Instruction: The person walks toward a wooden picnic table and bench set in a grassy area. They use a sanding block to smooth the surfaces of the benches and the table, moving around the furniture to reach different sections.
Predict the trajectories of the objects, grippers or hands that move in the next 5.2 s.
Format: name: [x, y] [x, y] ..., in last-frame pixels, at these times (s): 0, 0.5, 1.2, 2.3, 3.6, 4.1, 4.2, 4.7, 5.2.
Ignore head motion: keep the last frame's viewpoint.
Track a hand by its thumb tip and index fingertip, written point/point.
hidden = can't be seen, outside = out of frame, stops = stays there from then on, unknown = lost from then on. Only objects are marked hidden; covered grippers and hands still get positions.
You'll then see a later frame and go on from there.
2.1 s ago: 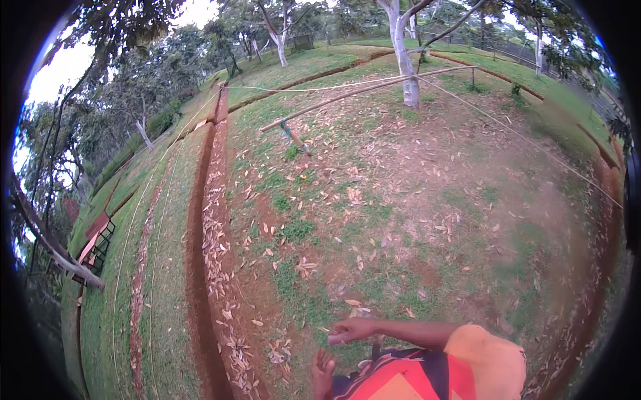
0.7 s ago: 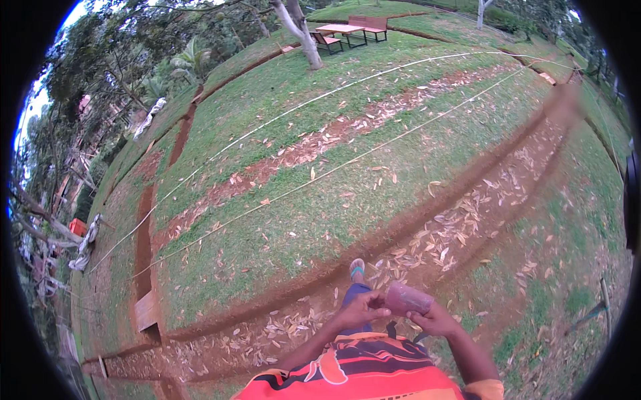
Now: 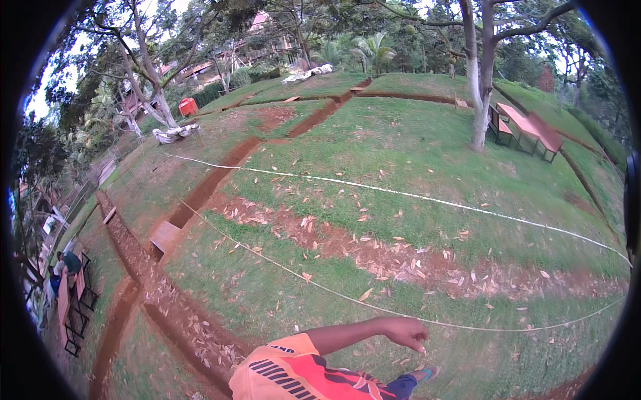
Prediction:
sanding block: hidden hidden hidden hidden [573, 188] [544, 146] [545, 131] [550, 152] [543, 147]
left hand: [418, 355]/[427, 343] [562, 291]/[575, 295] [577, 162]/[585, 177] [561, 155]/[557, 159] [525, 149]/[522, 150] [530, 146]/[527, 148] [530, 146]/[528, 148] [539, 137]/[537, 136] [540, 142]/[539, 142]
right hand: [441, 385]/[446, 377] [528, 312]/[529, 306] [534, 306]/[532, 311] [572, 205]/[570, 211] [571, 187]/[572, 188] [544, 147]/[543, 146] [545, 132]/[544, 130] [550, 150]/[549, 153] [544, 145]/[542, 148]

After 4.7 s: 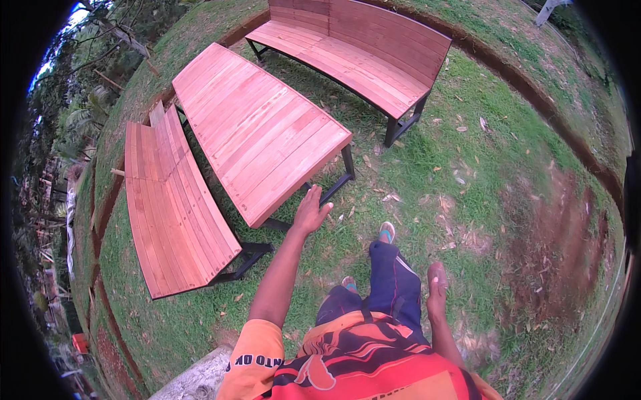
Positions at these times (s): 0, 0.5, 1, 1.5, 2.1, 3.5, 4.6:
sanding block: [437, 280] [380, 176] [359, 155] [362, 146] [369, 151] [336, 130] [330, 120]
left hand: [340, 203]/[327, 185] [351, 148]/[347, 142] [330, 123]/[314, 111] [334, 122]/[319, 110] [337, 125]/[321, 114] [300, 122]/[287, 115] [284, 129]/[269, 125]
right hand: [437, 278]/[432, 278] [383, 174]/[379, 186] [355, 153]/[349, 164] [365, 147]/[357, 154] [363, 147]/[363, 152] [333, 145]/[331, 132] [318, 135]/[320, 118]

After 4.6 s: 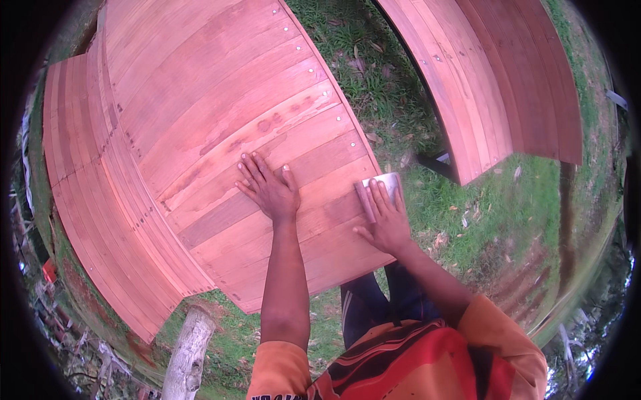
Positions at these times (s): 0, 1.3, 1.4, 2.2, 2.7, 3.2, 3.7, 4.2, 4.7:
sanding block: [380, 195] [342, 129] [332, 100] [314, 72] [271, 8] outside outside outside outside
left hand: [285, 165]/[253, 151] [289, 173]/[255, 159] [295, 172]/[261, 157] [282, 140]/[246, 151] [292, 160]/[257, 173] [196, 11]/[175, 31] [201, 2]/[172, 22] [202, 4]/[174, 25] outside
right hand: [350, 218]/[362, 176] [311, 159]/[318, 111] [309, 132]/[316, 87] [303, 114]/[298, 70] [253, 36]/[251, 2] outside outside outside unknown

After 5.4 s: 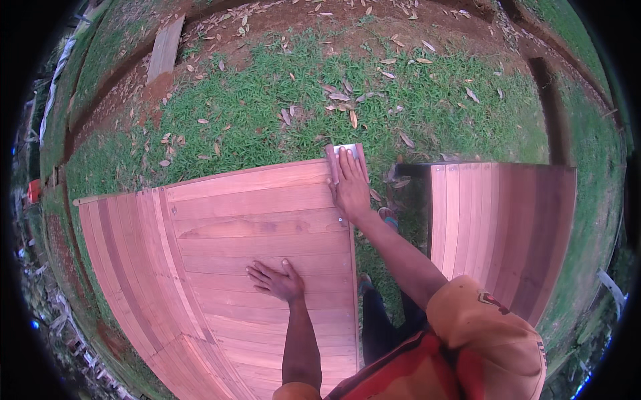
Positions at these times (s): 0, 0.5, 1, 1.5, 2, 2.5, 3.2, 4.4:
sanding block: [347, 162] [353, 127] [338, 150] [420, 156] [433, 165] [488, 158] [386, 181] [306, 165]
left hand: [285, 258]/[253, 261] [277, 263]/[247, 265] [287, 210]/[250, 210] [283, 210]/[251, 208] [268, 215]/[241, 211] [262, 210]/[236, 205] [306, 219]/[267, 197] [300, 203]/[266, 204]
right hand: [326, 181]/[336, 155] [347, 140]/[347, 137] [335, 159]/[325, 146] [419, 166]/[420, 147] [431, 174]/[433, 159] [474, 164]/[481, 150] [390, 187]/[384, 180] [317, 193]/[296, 173]

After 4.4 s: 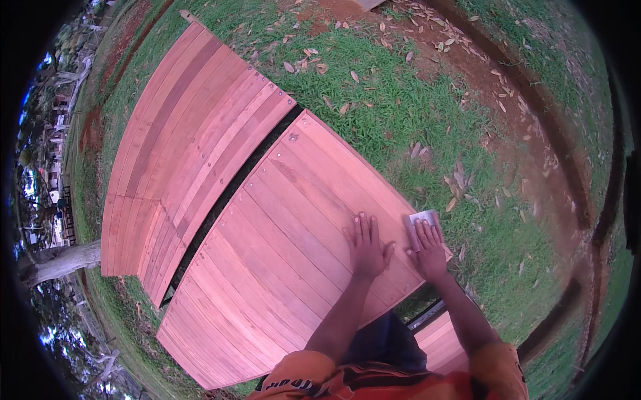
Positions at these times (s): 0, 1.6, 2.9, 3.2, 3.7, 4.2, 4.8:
sanding block: [424, 227] [311, 121] [278, 247] [290, 240] [286, 234] [282, 238] [387, 246]
left hand: [393, 243]/[371, 218] [318, 195]/[288, 198] [322, 284]/[303, 294] [338, 268]/[318, 279] [296, 284]/[279, 293] [278, 294]/[262, 309] [299, 323]/[289, 334]
right hand: [409, 249]/[413, 224] [315, 136]/[304, 122] [296, 260]/[277, 251] [308, 265]/[289, 250] [304, 257]/[285, 242] [299, 260]/[281, 246] [404, 268]/[381, 253]

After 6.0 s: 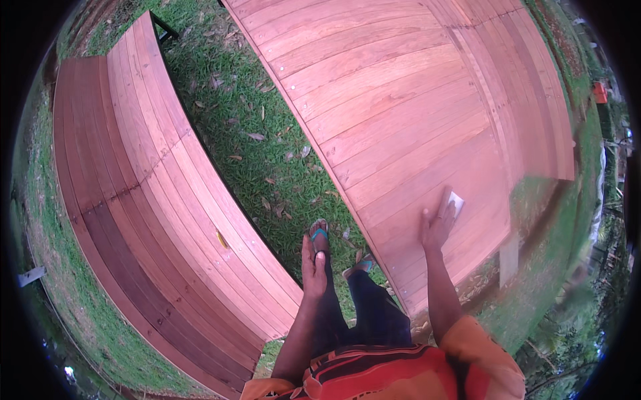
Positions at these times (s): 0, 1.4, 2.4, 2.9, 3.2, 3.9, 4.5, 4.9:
sanding block: [451, 206] [472, 168] [408, 183] [382, 189] [371, 181] [470, 117] [470, 110] [498, 166]
left hand: [316, 254]/[303, 239] [310, 161]/[310, 158] [290, 38]/[277, 12] [278, 33]/[267, 10] [264, 37]/[256, 13] [366, 20]/outside [368, 23]/outside [359, 17]/outside
right hand: [422, 210]/[442, 194] [451, 159]/[465, 151] [383, 197]/[390, 182] [365, 193]/[367, 180] [355, 188]/[362, 169] [446, 91]/[461, 93] [458, 111]/[469, 96] [484, 148]/[492, 142]

